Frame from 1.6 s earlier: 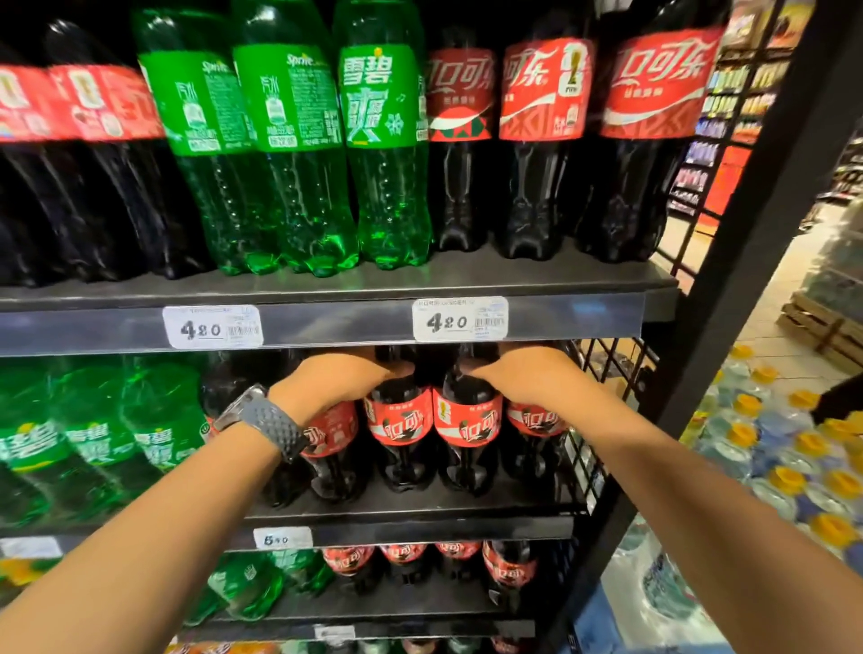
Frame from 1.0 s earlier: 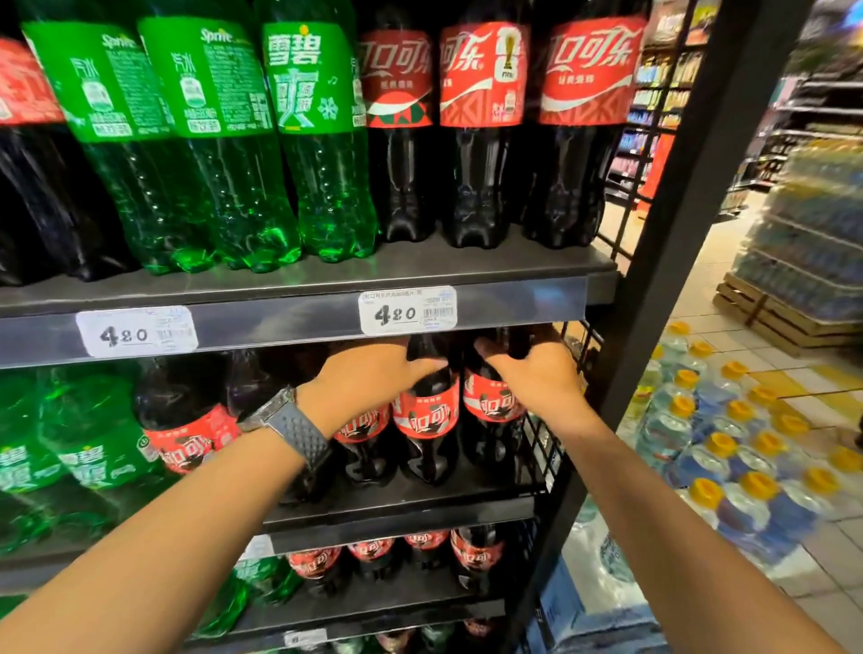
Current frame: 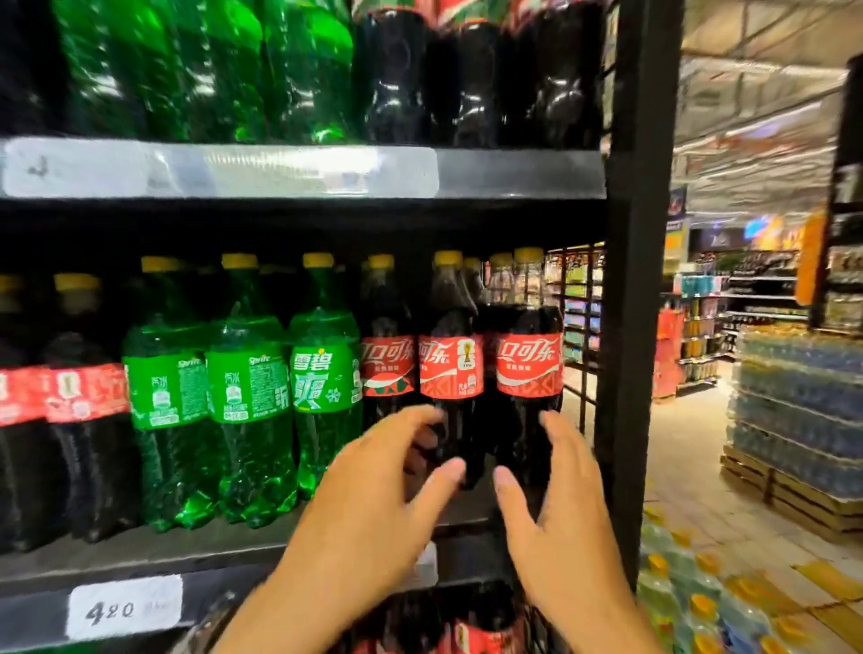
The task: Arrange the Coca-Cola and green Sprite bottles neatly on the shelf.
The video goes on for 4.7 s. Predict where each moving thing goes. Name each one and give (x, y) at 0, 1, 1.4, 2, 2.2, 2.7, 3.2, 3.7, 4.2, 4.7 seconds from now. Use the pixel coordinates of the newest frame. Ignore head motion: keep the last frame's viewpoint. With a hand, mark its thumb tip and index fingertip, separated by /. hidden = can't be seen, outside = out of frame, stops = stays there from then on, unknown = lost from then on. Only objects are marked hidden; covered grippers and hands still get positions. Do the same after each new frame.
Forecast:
medium Coca-Cola bottle: (529, 384) (526, 380) (508, 391) stops
medium Coca-Cola bottle: (452, 382) (459, 384) (434, 376) stops
medium Coca-Cola bottle: (387, 371) (387, 371) (387, 371) (397, 378) (398, 382) stops
medium green Sprite bottle: (325, 384) (325, 384) (325, 384) (325, 384) (325, 384) (325, 384) (321, 389) (324, 389) (323, 389) (314, 409)
medium green Sprite bottle: (170, 401) (170, 401) (170, 401) (170, 401) (170, 401) (170, 401) (170, 401) (170, 401) (170, 401) (146, 403)
small Coca-Cola bottle: (90, 411) (90, 411) (90, 411) (90, 411) (90, 411) (90, 411) (90, 411) (90, 411) (90, 411) (69, 411)
left hand: (467, 463)/(454, 411) (494, 446)/(434, 400) (332, 331)/(312, 285) (345, 282)/(326, 253) (347, 281)/(327, 254) (261, 273)/(266, 237) (251, 284)/(267, 241) (262, 287)/(264, 255) (274, 279)/(258, 252) (113, 281)/(140, 235)
right hand: (499, 470)/(532, 406) (505, 439)/(561, 387) (418, 323)/(403, 293) (366, 271)/(383, 262) (366, 266)/(387, 263) (293, 253)/(323, 238) (300, 278)/(307, 260) (310, 279)/(309, 255) (310, 277)/(309, 253) (112, 273)/(157, 243)

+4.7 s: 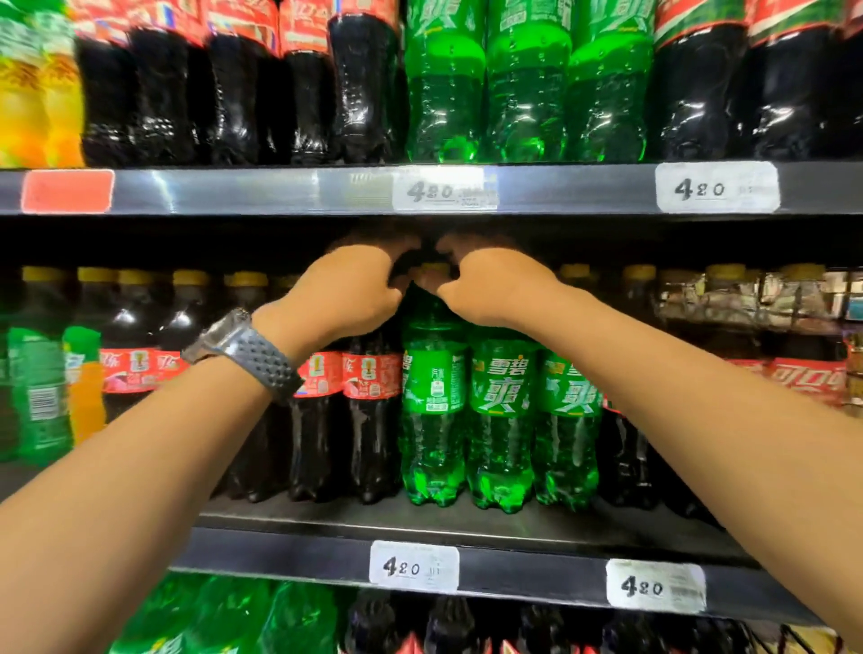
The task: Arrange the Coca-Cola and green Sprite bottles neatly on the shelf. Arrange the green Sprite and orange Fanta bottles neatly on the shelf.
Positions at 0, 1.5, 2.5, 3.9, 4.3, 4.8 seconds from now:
medium green Sprite bottle: (434, 388) (428, 410) (428, 410) (428, 410) (428, 410) hidden
small Coca-Cola bottle: (316, 388) (316, 388) (292, 384) (272, 387) stops
small Coca-Cola bottle: (251, 425) (251, 425) (238, 385) (228, 390) stops
small Coca-Cola bottle: (182, 357) (182, 357) (182, 357) (181, 387) stops
green and yellow Sprite tea bottle: (88, 378) (88, 378) (88, 378) (88, 378) (88, 378) (27, 380)
left hand: (405, 280)/(420, 241) (275, 258)/(297, 236) (259, 290)/(269, 280) (139, 288)/(153, 274) (87, 247)/(114, 232) (65, 290)/(60, 271)
right hand: (414, 273)/(431, 248) (306, 274)/(311, 249) (295, 285)/(310, 281) (170, 286)/(204, 282) (129, 271)/(179, 243) (71, 276)/(114, 255)

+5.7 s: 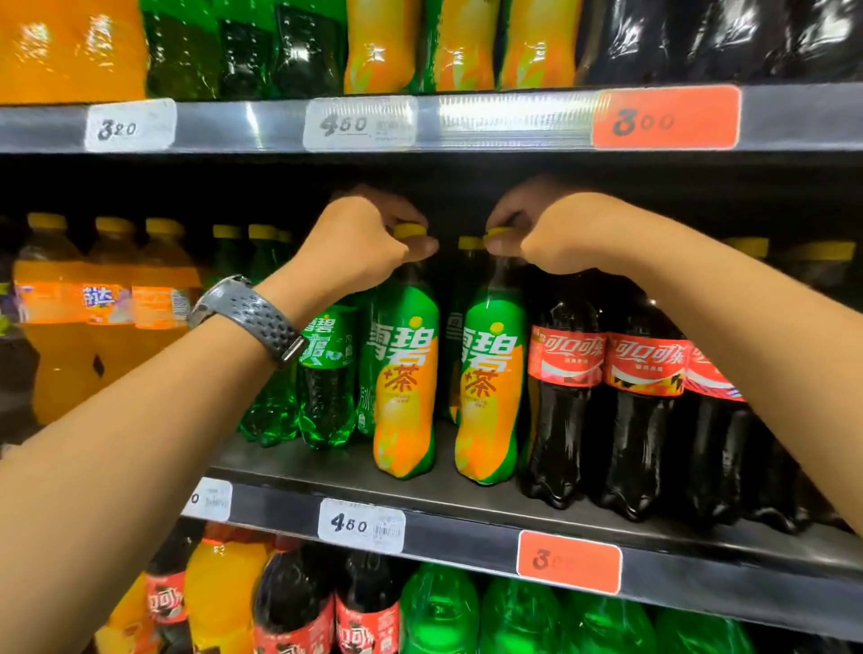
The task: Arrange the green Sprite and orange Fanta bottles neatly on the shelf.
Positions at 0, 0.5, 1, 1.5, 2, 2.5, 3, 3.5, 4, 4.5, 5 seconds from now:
green and yellow Sprite tea bottle: (492, 367) (491, 366) (475, 381) stops
green and yellow Sprite tea bottle: (405, 360) (427, 362) stops
green and yellow Sprite tea bottle: (367, 371) (367, 371) (367, 371) (367, 371) (367, 371) (372, 343) (382, 351) (369, 355) (366, 354) stops
small green Sprite bottle: (328, 353) (328, 353) (328, 353) (329, 347) (324, 350) (311, 347) stops
small green Sprite bottle: (270, 391) (270, 391) (270, 391) (241, 337) (232, 340) (228, 343) (228, 343) (228, 343) (228, 343) (216, 341) (243, 342)
left hand: (437, 242)/(427, 223) (455, 241)/(452, 237) (404, 192)/(412, 200) (277, 246)/(282, 224) (273, 240)/(281, 225) (310, 228)/(320, 207) (328, 235)/(332, 230) (328, 237)/(331, 224) (303, 209)/(314, 207) (229, 243)/(241, 239) (221, 231)/(241, 227)
right hand: (484, 246)/(490, 241) (488, 246)/(487, 246) (466, 214)/(479, 213) (307, 230)/(335, 222) (287, 236)/(327, 242) (323, 201)/(351, 212) (360, 240)/(380, 239) (345, 237)/(391, 224) (345, 223)/(388, 221) (209, 230)/(255, 218) (244, 244)/(271, 247)

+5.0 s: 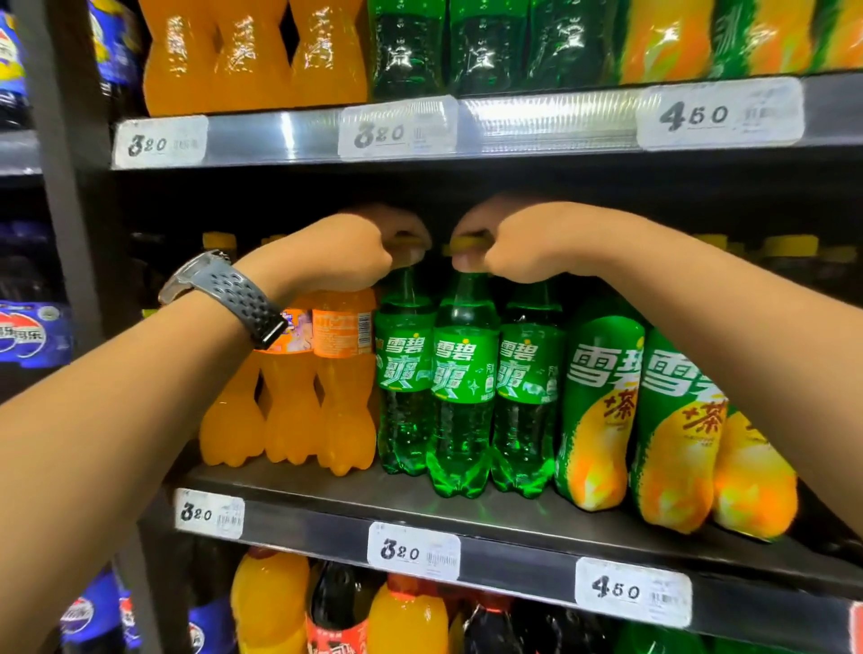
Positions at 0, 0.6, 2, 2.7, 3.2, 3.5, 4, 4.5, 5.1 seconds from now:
small green Sprite bottle: (406, 364) (395, 361) (394, 360) (389, 361) (389, 361) (389, 361) (389, 361) (390, 357) (385, 365)
orange Fanta bottle: (290, 367) (290, 367) (290, 367) (261, 351) (278, 351) (285, 353) (295, 356) stops
orange Fanta bottle: (231, 384) (231, 384) (231, 384) (231, 384) (231, 384) (231, 384) (222, 351) (211, 346) (185, 364)
left hand: (422, 247)/(432, 242) (408, 245)/(428, 241) (419, 263)/(423, 206) (296, 246)/(292, 235) (300, 251)/(301, 234) (290, 243)/(285, 220) (226, 252)/(244, 229) (233, 243)/(233, 233) (323, 222)/(328, 183)
right hand: (450, 261)/(468, 263) (459, 262)/(461, 262) (429, 286)/(456, 250) (307, 253)/(341, 236) (327, 259)/(346, 243) (321, 260)/(337, 244) (327, 242)/(352, 245) (388, 262)/(410, 262) (385, 255)/(394, 259)

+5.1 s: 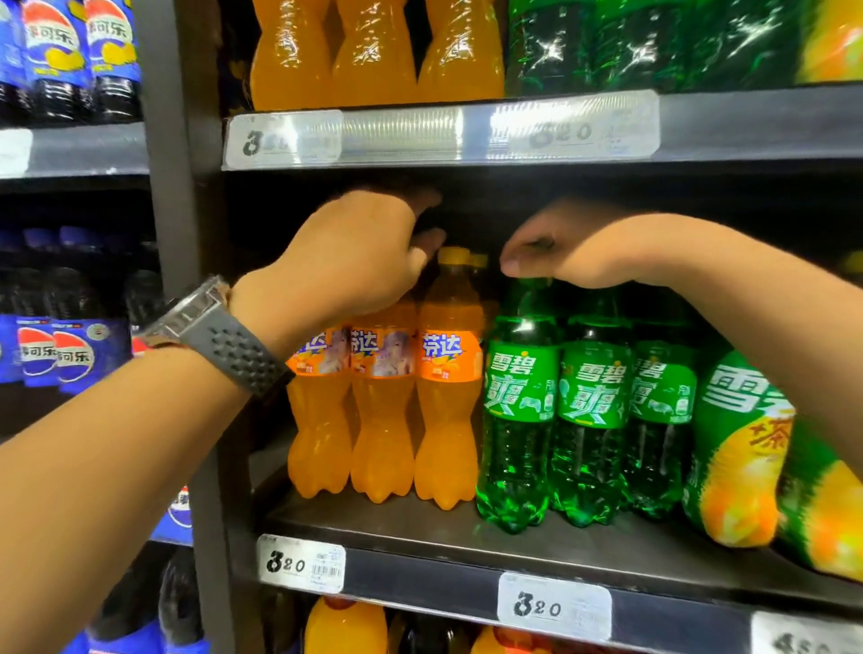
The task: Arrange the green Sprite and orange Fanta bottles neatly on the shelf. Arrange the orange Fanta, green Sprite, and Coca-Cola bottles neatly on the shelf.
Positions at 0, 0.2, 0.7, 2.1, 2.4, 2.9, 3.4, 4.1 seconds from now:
orange Fanta bottle: (292, 49) (292, 49) (292, 49) (292, 49) outside outside (293, 34) (293, 34)
left hand: (439, 232)/(438, 189) (525, 286)/(513, 232) (554, 304)/(547, 241) outside outside outside outside outside
right hand: (499, 268)/(499, 272) (497, 278)/(501, 277) (572, 282)/(569, 281) outside outside outside outside outside

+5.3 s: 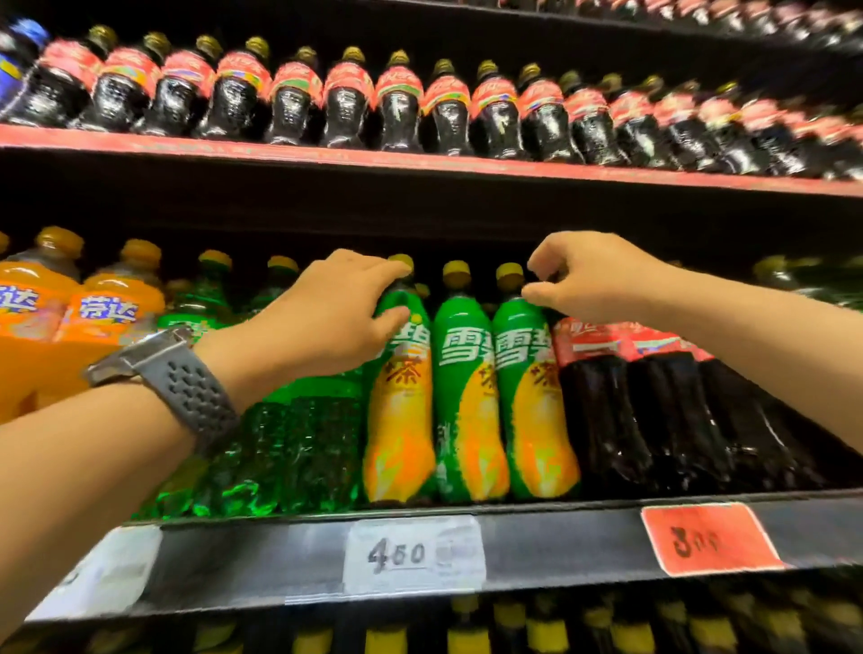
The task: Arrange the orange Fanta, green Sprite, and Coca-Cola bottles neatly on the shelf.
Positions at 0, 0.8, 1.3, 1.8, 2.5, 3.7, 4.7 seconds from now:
green and yellow Sprite tea bottle: (401, 380) (408, 381) (404, 352) stops
green and yellow Sprite tea bottle: (530, 380) (536, 400) stops
small Coca-Cola bottle: (600, 378) (600, 378) (600, 378) (592, 379) (635, 356) stops
small Coca-Cola bottle: (674, 384) (674, 384) (674, 384) (676, 378) (690, 427) stops
small Coca-Cola bottle: hidden hidden (771, 387) (771, 387) (771, 387) (769, 379) (823, 373)
small Coca-Cola bottle: hidden hidden (852, 387) (852, 387) (862, 379) outside outside
left hand: (408, 308)/(410, 258) (447, 308)/(432, 257) (593, 323)/(578, 278) (613, 321)/(581, 274) (812, 379)/(747, 291) (790, 384)/(751, 296) outside/(827, 357)
right hand: (520, 288)/(527, 269) (556, 272)/(555, 257) (695, 281)/(698, 274) (661, 341)/(648, 295) (770, 294)/(746, 273) (703, 271)/(709, 267) (772, 270)/(761, 267)

